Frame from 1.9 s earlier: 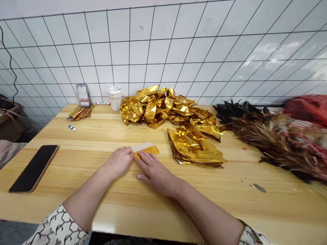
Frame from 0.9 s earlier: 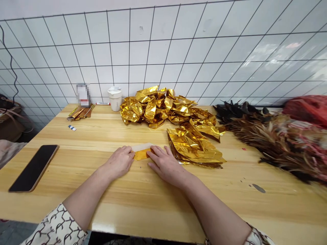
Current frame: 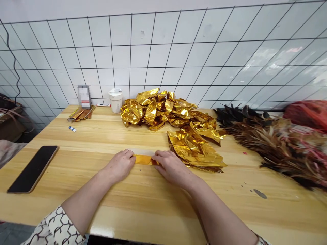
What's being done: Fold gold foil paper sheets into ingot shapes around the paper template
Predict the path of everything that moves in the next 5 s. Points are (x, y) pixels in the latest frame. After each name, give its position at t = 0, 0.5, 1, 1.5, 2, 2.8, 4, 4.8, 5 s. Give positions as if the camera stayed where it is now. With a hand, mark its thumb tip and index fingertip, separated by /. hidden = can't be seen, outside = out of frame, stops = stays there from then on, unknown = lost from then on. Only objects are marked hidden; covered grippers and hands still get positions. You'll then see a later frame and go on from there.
left hand: (132, 160)/(132, 164) (141, 172)/(142, 164) (146, 181)/(147, 163) (146, 181)/(148, 164) (146, 181)/(148, 164) (135, 160)/(140, 158) (130, 158)/(132, 158) (132, 160)/(134, 160) (134, 161)/(136, 162)
right hand: (157, 164)/(152, 165) (157, 161)/(152, 165) (153, 156)/(151, 158) (151, 154)/(152, 155) (155, 152)/(153, 153) (148, 159)/(147, 161) (146, 162)/(148, 158) (146, 158)/(146, 159) (148, 156)/(148, 158)

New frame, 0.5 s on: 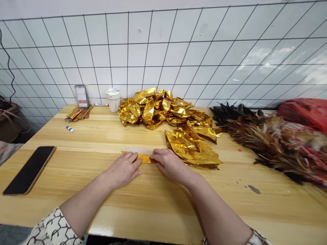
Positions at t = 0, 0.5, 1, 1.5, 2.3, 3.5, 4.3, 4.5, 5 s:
left hand: (140, 171)/(140, 162) (144, 179)/(145, 162) (144, 179)/(146, 163) (144, 180)/(146, 163) (133, 159)/(138, 157) (129, 157)/(130, 157) (130, 159)/(132, 159) (133, 160)/(134, 161) (146, 178)/(146, 162)
right hand: (155, 159)/(150, 163) (151, 155)/(149, 157) (150, 153)/(150, 154) (153, 150)/(151, 152) (146, 158)/(145, 159) (144, 160)/(146, 157) (144, 156)/(145, 157) (146, 155)/(147, 157) (147, 154)/(147, 156)

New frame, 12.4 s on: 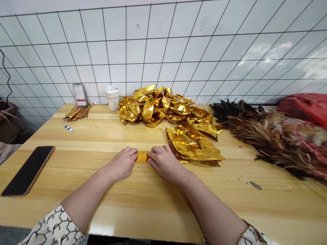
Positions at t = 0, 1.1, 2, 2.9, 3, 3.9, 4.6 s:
left hand: (133, 160)/(139, 162) (134, 160)/(138, 164) (128, 159)/(133, 158) (132, 159)/(133, 162) (132, 159)/(135, 161) (135, 160)/(137, 159) (133, 161)/(134, 160)
right hand: (148, 158)/(148, 159) (140, 163)/(140, 158) (146, 163)/(147, 160) (136, 164)/(136, 156) (137, 164)/(136, 156) (137, 164)/(138, 157) (143, 162)/(145, 159)

